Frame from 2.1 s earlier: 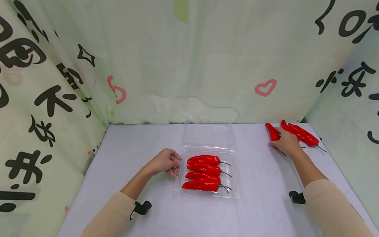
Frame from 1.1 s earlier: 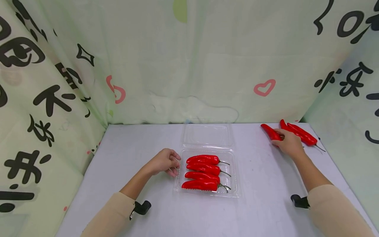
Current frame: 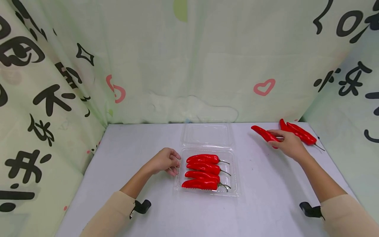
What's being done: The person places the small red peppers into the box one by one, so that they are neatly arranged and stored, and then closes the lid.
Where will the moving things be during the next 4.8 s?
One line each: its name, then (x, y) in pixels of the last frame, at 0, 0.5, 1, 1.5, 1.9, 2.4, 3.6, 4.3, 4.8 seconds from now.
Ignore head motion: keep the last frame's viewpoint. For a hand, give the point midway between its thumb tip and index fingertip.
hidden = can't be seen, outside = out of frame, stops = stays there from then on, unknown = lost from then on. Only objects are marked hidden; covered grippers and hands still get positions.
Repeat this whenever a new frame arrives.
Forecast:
red pepper: (265, 134) (257, 136) (248, 137) (234, 141) (225, 144) (215, 148) (207, 155) stops
right hand: (274, 137) (267, 138) (259, 139) (246, 144) (236, 147) (228, 150) (220, 155) stops

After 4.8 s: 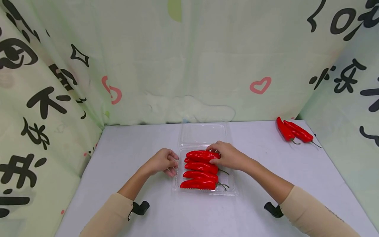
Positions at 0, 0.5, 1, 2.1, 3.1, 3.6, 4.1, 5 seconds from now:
right hand: (216, 156) (217, 156) (216, 156) (215, 157) (224, 147) (240, 138) (261, 129) (286, 126)

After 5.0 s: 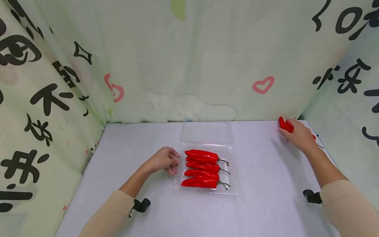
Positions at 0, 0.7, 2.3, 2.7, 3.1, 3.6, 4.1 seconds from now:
red pepper: (287, 126) (286, 127) (280, 131) (280, 131) (279, 131) (278, 131) (273, 128)
right hand: (289, 126) (290, 130) (291, 135) (289, 136) (289, 135) (288, 134) (282, 132)

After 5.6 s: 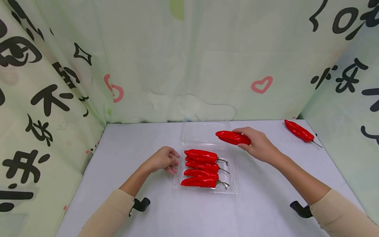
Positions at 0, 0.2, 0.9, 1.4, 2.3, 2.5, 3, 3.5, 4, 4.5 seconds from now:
red pepper: (233, 138) (229, 142) (214, 150) (208, 155) (202, 162) stops
right hand: (243, 139) (239, 142) (225, 151) (220, 156) (214, 163) (213, 164) (213, 166) (213, 166) (213, 166) (216, 162)

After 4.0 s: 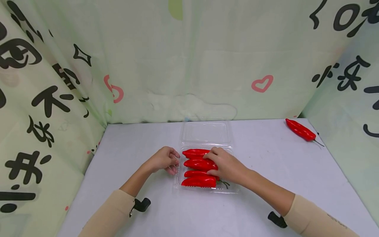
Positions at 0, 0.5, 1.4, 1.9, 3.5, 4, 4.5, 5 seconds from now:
right hand: (213, 165) (217, 162) (246, 143) (270, 133) (306, 131) unknown

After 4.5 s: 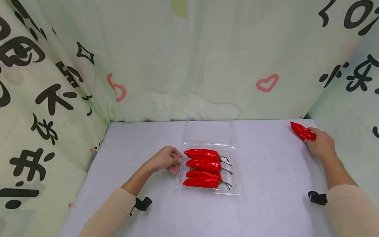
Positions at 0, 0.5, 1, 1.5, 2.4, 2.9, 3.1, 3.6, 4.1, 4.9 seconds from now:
red pepper: (300, 131) (299, 132) (291, 131) (278, 132) (248, 136) (232, 146) (226, 149) (214, 160) (207, 165) (202, 172)

